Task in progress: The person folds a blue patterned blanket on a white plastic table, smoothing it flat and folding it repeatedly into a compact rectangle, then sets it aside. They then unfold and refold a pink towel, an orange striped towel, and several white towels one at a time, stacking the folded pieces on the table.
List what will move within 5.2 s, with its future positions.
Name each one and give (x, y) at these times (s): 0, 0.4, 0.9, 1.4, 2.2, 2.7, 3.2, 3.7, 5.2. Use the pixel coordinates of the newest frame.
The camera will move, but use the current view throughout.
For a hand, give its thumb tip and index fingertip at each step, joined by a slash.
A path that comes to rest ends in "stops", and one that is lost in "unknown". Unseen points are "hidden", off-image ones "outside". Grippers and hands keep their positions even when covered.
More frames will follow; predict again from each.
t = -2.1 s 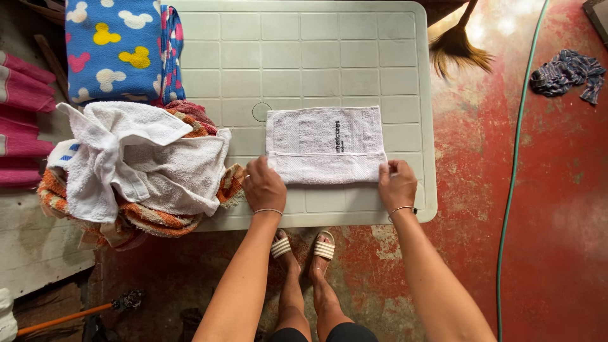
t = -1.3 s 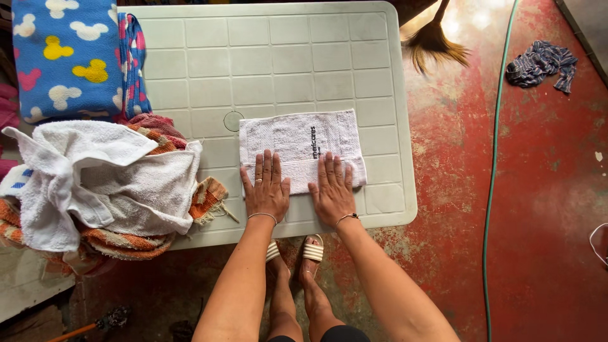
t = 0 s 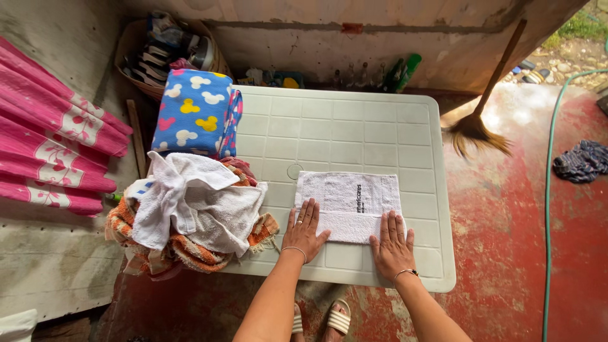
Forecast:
left hand: (329, 230)/(316, 202) (307, 237)/(299, 209) (304, 238)/(300, 212) (302, 232)/(307, 221) (296, 231)/(301, 221) (300, 226)/(298, 224) (303, 222)/(298, 219) (304, 197)/(295, 200) (307, 199)/(293, 202)
right hand: (372, 237)/(386, 214) (367, 238)/(382, 216) (369, 248)/(382, 222) (383, 243)/(384, 226) (392, 251)/(391, 238) (392, 248)/(390, 235) (391, 240)/(391, 234) (394, 215)/(397, 216) (393, 215)/(405, 219)

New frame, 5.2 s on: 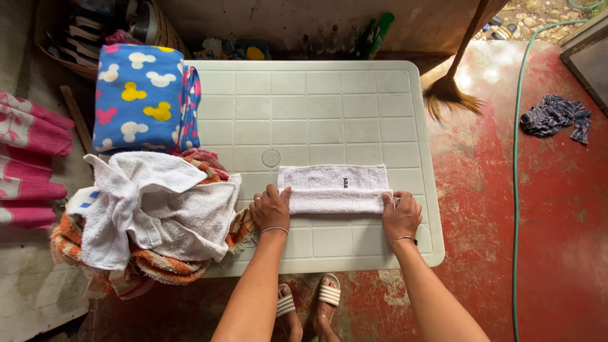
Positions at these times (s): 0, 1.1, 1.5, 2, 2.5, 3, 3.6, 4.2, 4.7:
left hand: (290, 188)/(274, 192) (319, 217)/(314, 190) unknown
right hand: (383, 194)/(395, 197) (323, 217)/(336, 189) (351, 216)/(367, 190) (367, 216)/(377, 189) (382, 210)/(378, 197) (388, 182)/(391, 180) (373, 176)/(390, 163) (319, 207)/(329, 182) (323, 206)/(334, 181)

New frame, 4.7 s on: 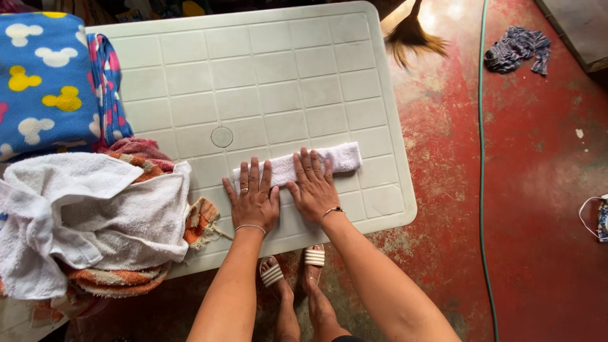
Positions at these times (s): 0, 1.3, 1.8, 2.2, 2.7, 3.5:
small white towel with black lettering: (297, 167) (298, 167) (298, 167) (297, 172) (291, 133) (301, 152)
left hand: (276, 188)/(267, 160) (277, 189)/(265, 160) (279, 190)/(263, 162) (279, 202)/(263, 167) (269, 186)/(242, 152) (276, 212)/(279, 175)
right hand: (288, 182)/(297, 153) (319, 174)/(335, 146) (339, 161)/(358, 151) (336, 164)/(340, 162) (312, 106)/(322, 100) (313, 203)/(311, 198)

